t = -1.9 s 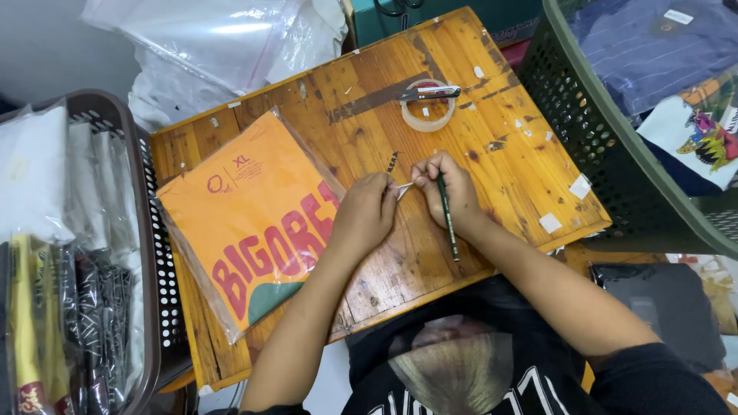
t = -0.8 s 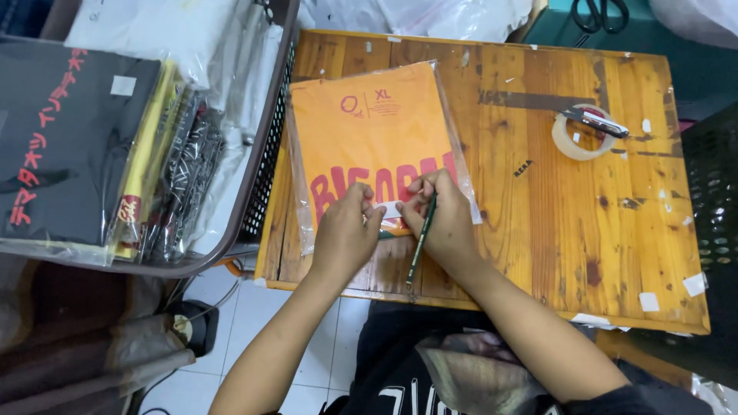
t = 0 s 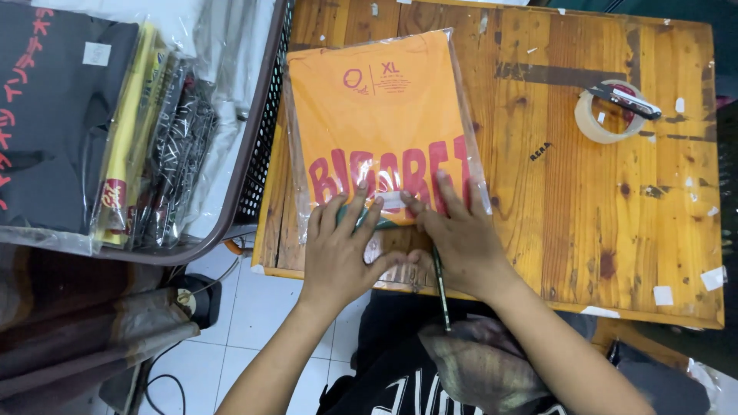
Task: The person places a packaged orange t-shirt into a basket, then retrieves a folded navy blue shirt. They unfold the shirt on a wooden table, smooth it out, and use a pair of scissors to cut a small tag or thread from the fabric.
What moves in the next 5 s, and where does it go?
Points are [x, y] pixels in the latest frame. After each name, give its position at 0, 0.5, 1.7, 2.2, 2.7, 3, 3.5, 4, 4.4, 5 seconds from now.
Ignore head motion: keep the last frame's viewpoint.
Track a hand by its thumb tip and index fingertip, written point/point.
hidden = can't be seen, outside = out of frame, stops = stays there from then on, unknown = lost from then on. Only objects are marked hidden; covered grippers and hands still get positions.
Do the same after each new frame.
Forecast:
orange t-shirt in clear plastic bag: [384, 133] [385, 131] [414, 182] [398, 182] [276, 49] outside outside outside outside [326, 73]
green pencil: [441, 282] [448, 255] [495, 256] [531, 198] [448, 64] outside outside outside outside [510, 141]
small white adhesive label: [390, 199] [397, 199] [468, 225] [465, 194] [341, 35] outside outside outside outside hidden
left hand: [406, 258]/[380, 201] [396, 236]/[362, 192] [324, 195]/[291, 167] [321, 171]/[318, 155] [121, 17]/outside outside outside outside [206, 21]/outside outside
right hand: [402, 255]/[421, 228] [437, 213]/[465, 209] [476, 227]/[510, 225] [489, 179]/[532, 177] [380, 23]/[419, 21] outside outside outside outside [475, 63]/[504, 69]

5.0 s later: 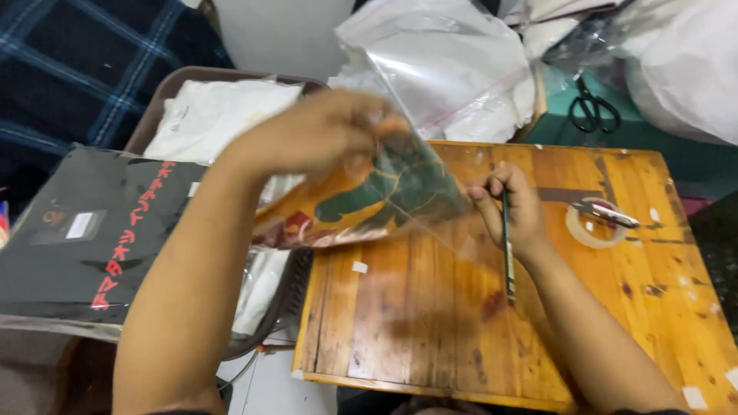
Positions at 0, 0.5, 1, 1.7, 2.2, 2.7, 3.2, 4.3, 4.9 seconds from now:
orange t-shirt in clear plastic bag: [363, 196] [435, 266] [439, 258] [455, 263] [451, 261] [442, 265] [446, 257] [446, 249] [442, 254]
green pencil: [507, 244] [531, 287] [540, 318] [598, 336] [623, 352] [589, 340] [559, 338] [547, 349] [545, 355]
left hand: [372, 144]/[392, 141] [449, 180]/[452, 164] [456, 166]/[446, 147] [486, 139]/[476, 135] [489, 153]/[497, 137] [451, 179]/[448, 168] [448, 179]/[444, 165] [447, 173]/[452, 171] [456, 179]/[447, 153]
right hand: [473, 189]/[495, 193] [513, 259]/[541, 255] [542, 269]/[546, 292] [591, 272]/[605, 289] [640, 325]/[645, 328] [536, 315]/[564, 291] [529, 291]/[528, 298] [522, 301]/[529, 312] [513, 300]/[522, 310]

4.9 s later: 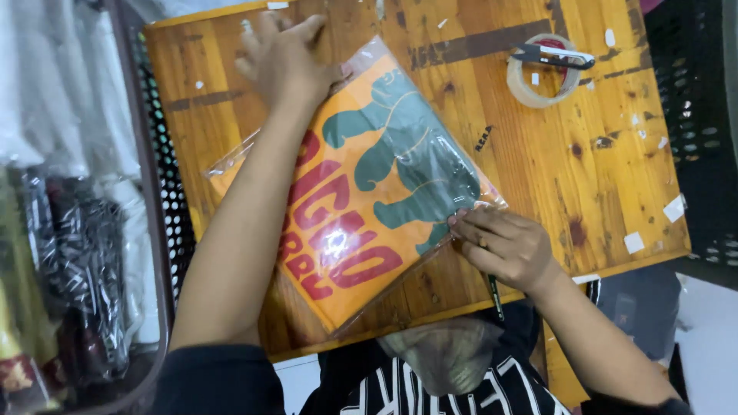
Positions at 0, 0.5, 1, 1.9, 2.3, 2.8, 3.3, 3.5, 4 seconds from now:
orange t-shirt in clear plastic bag: [355, 190] [357, 192] [356, 188] [345, 182] [343, 180] [339, 181] [345, 186] [345, 185] [352, 202]
green pencil: [495, 294] [501, 301] [511, 297] [500, 277] [492, 267] [471, 257] [475, 260] [474, 261] hidden
left hand: [350, 65]/[325, 23] [356, 101]/[372, 103] [447, 225]/[441, 223] [434, 266]/[444, 231] [427, 270]/[443, 229] [416, 219]/[408, 165] [393, 187]/[375, 149] [379, 176]/[376, 142] [375, 122]/[369, 67]
right hand: [452, 234]/[463, 244] [455, 236]/[473, 248] [473, 250]/[476, 252] [458, 232]/[481, 234] [452, 226]/[475, 230] [439, 230]/[465, 227] [440, 231]/[470, 230] [441, 231]/[470, 229] [406, 168]/[415, 176]

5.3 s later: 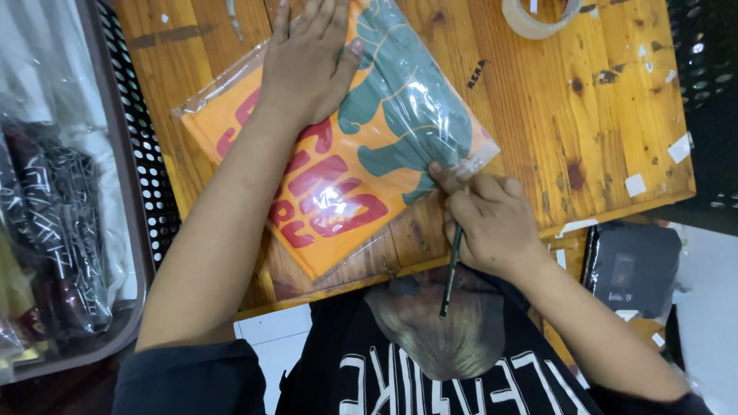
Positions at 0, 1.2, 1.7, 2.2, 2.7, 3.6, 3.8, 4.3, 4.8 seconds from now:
orange t-shirt in clear plastic bag: [340, 133] [345, 136] [274, 31] [335, 152] [343, 159] outside outside outside outside
green pencil: [451, 271] [423, 53] outside [505, 124] [452, 100] outside outside [47, 23] [401, 90]
small white adhesive label: hidden hidden hidden [419, 108] [419, 111] outside outside outside outside
left hand: [358, 42]/outside [258, 205]/[245, 201] [162, 135]/[106, 88] [176, 211]/[166, 183] [225, 195]/[198, 161] unknown
right hand: [450, 210]/[461, 216] [404, 67]/[436, 16] outside [474, 95]/[504, 87] [423, 98]/[457, 68] outside outside [121, 40]/[115, 25] [440, 64]/[452, 44]

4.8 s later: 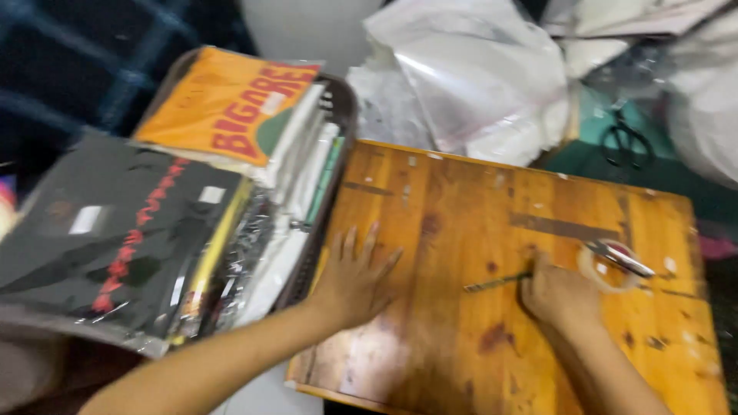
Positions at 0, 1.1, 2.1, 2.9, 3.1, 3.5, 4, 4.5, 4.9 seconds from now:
green pencil: [500, 281] [637, 289] hidden hidden [671, 151] stops
roll of clear tape: [610, 266] [610, 266] [638, 144] [638, 130] stops
left hand: [395, 298]/[400, 250] [407, 317]/[409, 267] [398, 319]/[398, 269] [402, 301]/[404, 250] [408, 302]/[387, 244] [501, 393]/[475, 310] [381, 276]/[381, 247] stops
right hand: [531, 277]/[542, 267] [648, 308]/[663, 291] [610, 156]/[651, 123] [622, 161]/[653, 138] [651, 306]/[674, 274] [519, 371]/[540, 312] [635, 274]/[640, 262] [610, 271]/[609, 276] [700, 250]/[693, 251]

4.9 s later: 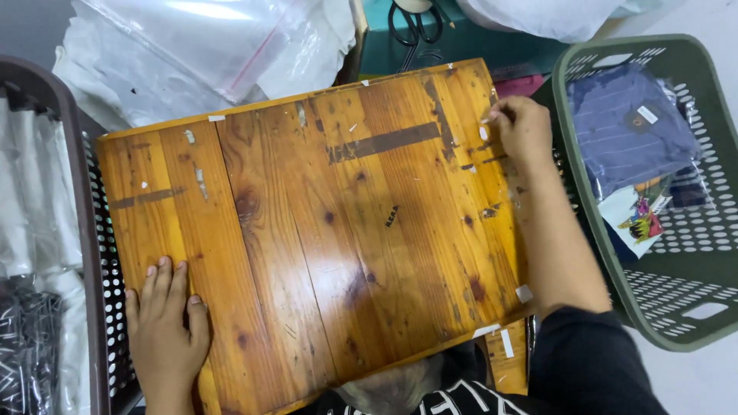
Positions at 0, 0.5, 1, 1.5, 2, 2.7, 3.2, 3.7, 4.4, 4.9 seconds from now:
white sticker scrap: [483, 133] [483, 133] [483, 133] [483, 133] [483, 133] [483, 136] [486, 138] hidden hidden [521, 121]
right hand: [495, 113]/[490, 117] [483, 128]/[479, 122] [489, 130]/[480, 121] [490, 129]/[479, 129] [496, 135]/[495, 129] [491, 131]/[480, 130] [501, 135]/[494, 138] [504, 132]/[486, 126] [511, 126]/[509, 128] [523, 119]/[521, 129]

